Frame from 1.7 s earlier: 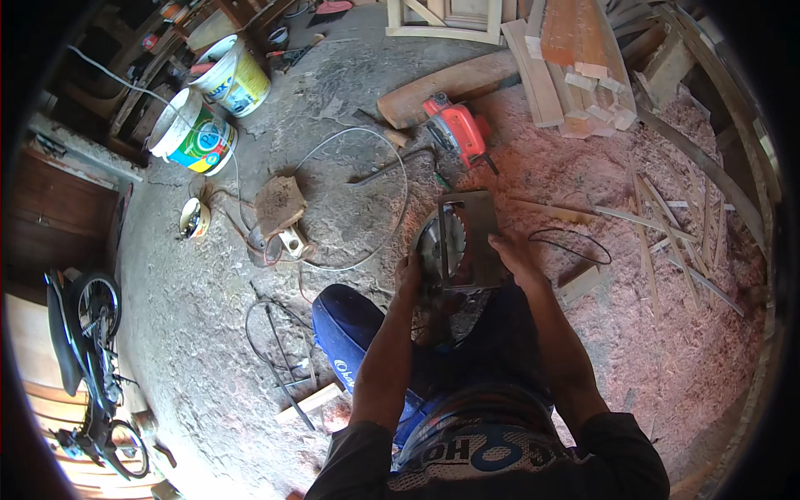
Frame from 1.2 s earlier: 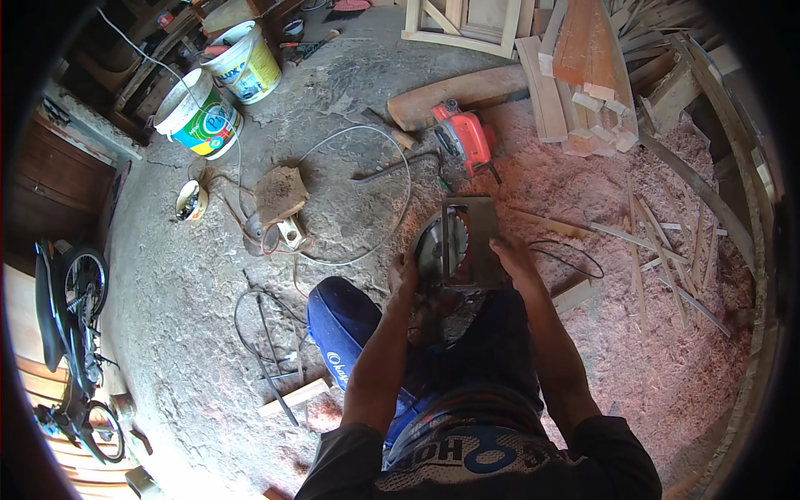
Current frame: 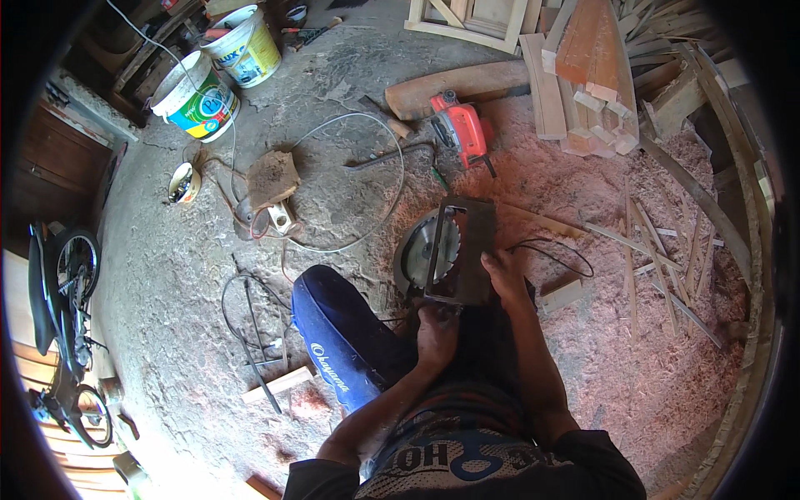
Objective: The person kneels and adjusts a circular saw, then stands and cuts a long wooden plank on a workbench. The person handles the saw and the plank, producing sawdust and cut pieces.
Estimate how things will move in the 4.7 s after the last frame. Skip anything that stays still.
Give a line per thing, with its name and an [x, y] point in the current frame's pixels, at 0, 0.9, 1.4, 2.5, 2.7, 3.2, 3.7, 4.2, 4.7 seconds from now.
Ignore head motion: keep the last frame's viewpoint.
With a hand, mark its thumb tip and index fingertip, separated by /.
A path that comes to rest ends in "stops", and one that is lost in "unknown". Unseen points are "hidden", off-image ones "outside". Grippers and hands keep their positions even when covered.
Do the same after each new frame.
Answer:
left hand: [455, 312]/[441, 306] [452, 307]/[448, 314] [451, 307]/[453, 314] [438, 304]/[443, 318] [443, 306]/[439, 319] [448, 307]/[440, 317] [448, 307]/[446, 314] [429, 308]/[426, 313] [393, 245]/[404, 255]
right hand: [485, 254]/[486, 261] [484, 253]/[486, 262] [483, 252]/[484, 259] [479, 254]/[485, 267] [479, 253]/[484, 266] [479, 253]/[486, 267] [480, 253]/[485, 265] [479, 253]/[479, 258] [478, 270]/[480, 274]

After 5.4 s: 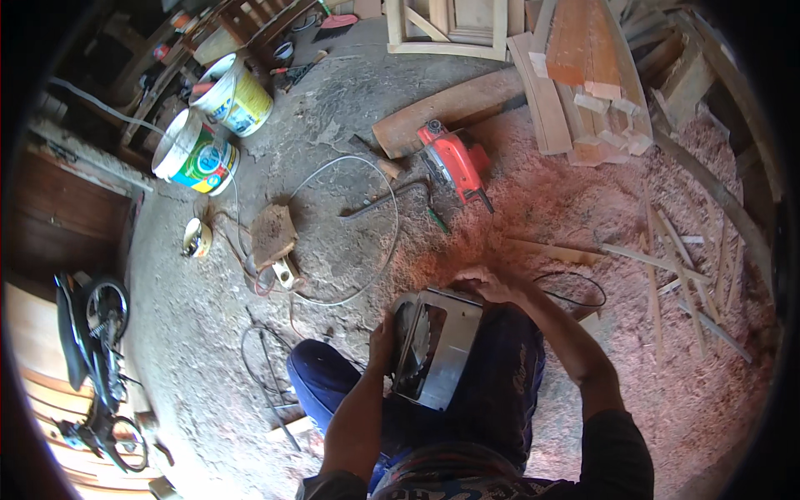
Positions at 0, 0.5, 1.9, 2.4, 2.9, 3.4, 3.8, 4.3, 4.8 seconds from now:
circular saw: [432, 347] [414, 358] [423, 360] [414, 364] [401, 365] [402, 367] [403, 368] [426, 343] [450, 315]
left hand: [387, 315]/[397, 324] [382, 318]/[395, 327] [384, 317]/[397, 330] [381, 320]/[395, 332] [376, 323]/[390, 335] [375, 322]/[391, 335] [375, 322]/[391, 335] [390, 312]/[399, 323] [406, 302]/[409, 311]
right hand: [464, 287]/[453, 278] [463, 297]/[439, 286] [459, 306]/[437, 287] [463, 306]/[441, 294] [448, 304]/[440, 295] [444, 307]/[441, 303] [445, 308]/[437, 304] [488, 286]/[486, 269] [481, 334]/[479, 341]

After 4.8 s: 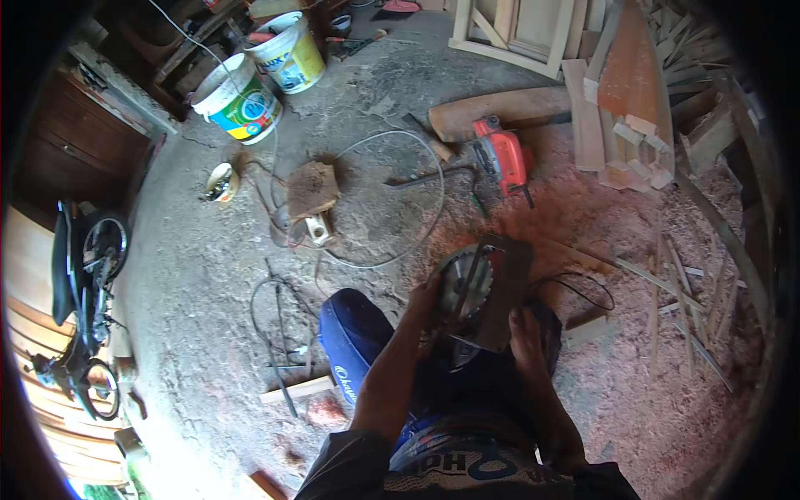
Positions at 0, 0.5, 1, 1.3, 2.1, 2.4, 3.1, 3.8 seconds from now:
circular saw: [479, 294] [480, 267] [485, 261] [476, 262] [466, 269] [475, 265] stops
black power cord: [580, 276] [580, 276] [580, 276] [580, 276] [580, 276] [580, 276] [580, 276] [365, 306]
left hand: [434, 276]/[432, 287] [435, 267]/[437, 275] [440, 259]/[449, 264] [433, 255]/[439, 256] [403, 241]/[402, 244] [324, 233]/[330, 225] [327, 326]/[330, 325] [359, 313]/[354, 302]
right hand: [514, 311]/[509, 319] [524, 266]/[519, 269] [522, 248]/[518, 255] [515, 231]/[513, 235] [507, 222]/[498, 221] [558, 259]/[548, 256] [565, 298]/[570, 288] [567, 298]/[569, 290]

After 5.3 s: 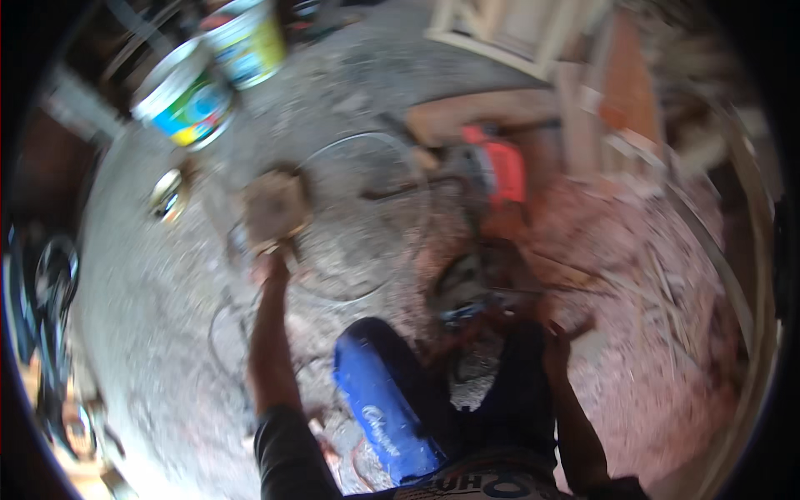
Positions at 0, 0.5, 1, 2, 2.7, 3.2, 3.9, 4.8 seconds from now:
circular saw: [478, 300] [478, 300] [478, 300] [504, 282] hidden hidden hidden hidden
black power cord: [278, 260] [309, 305] [373, 334] [430, 382] outside hidden [732, 140] [664, 98]
left hand: [278, 263]/[273, 259] [323, 270]/[321, 258] [388, 339]/[388, 325] [448, 483]/[440, 472] outside [589, 269]/[554, 293] unknown
right hand: [549, 329]/[550, 324] [548, 344]/[548, 336] [423, 398]/[418, 386] [471, 332]/[465, 305] unknown

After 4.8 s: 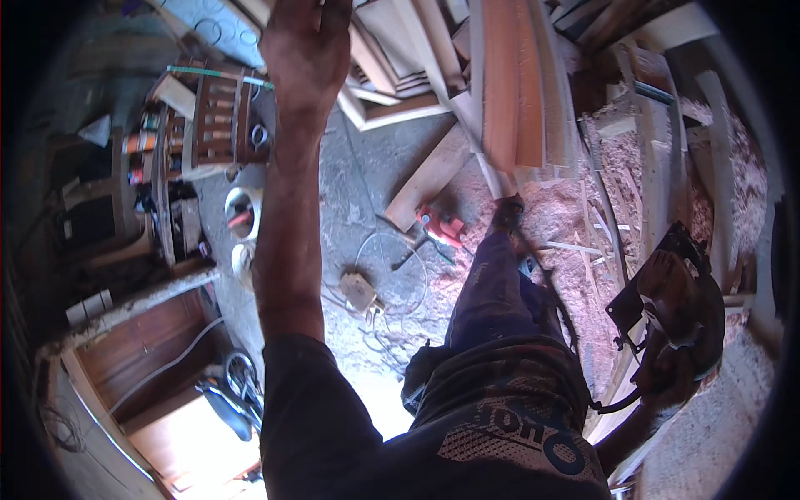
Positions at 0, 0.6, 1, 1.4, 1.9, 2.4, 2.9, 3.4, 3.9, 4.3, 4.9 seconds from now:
circular saw: [672, 310] [687, 286] [685, 251] [685, 258] [729, 346] [719, 363] [704, 336] [700, 334] [701, 329] [707, 332] [688, 323]
black power cord: [500, 200] [403, 272] [385, 318] [364, 220] [352, 254] [627, 430] [620, 371] [633, 366] [652, 357] [656, 360] [626, 354]
left hand: outside [243, 187]/[240, 190] [259, 289]/[259, 288] [311, 240]/[311, 225] [262, 177]/[243, 161] [523, 226]/[523, 212] [660, 303]/[675, 266] [674, 315]/[685, 273] [671, 323]/[691, 279] [667, 323]/[694, 276] [672, 274]/[683, 276]
right hand: [676, 349]/[680, 351] [691, 322]/[705, 312] [699, 284]/[708, 269] [702, 312]/[705, 295] [707, 387]/[706, 387] [676, 396]/[692, 370] [650, 362]/[640, 358] [643, 355]/[638, 347] [649, 385]/[640, 344] [664, 385]/[655, 337] [651, 393]/[647, 340]

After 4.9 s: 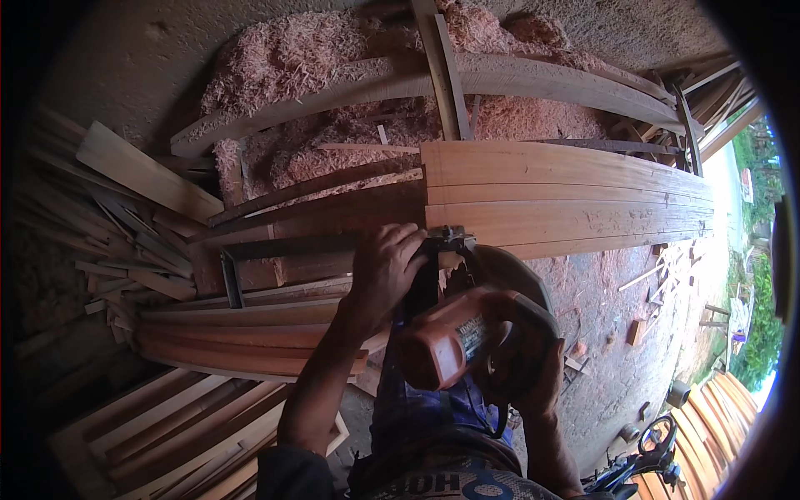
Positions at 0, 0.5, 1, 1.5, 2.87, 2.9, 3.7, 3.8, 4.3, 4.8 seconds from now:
black power cord: [501, 422] [496, 428] [498, 422] [498, 421] [494, 415] [494, 415] [493, 413] stops
left hand: [421, 255]/[421, 233] [423, 253]/[426, 235] [451, 399]/[412, 334] [460, 384]/[416, 328] [460, 386]/[415, 326] [460, 386]/[415, 326] [463, 382]/[417, 320] stops

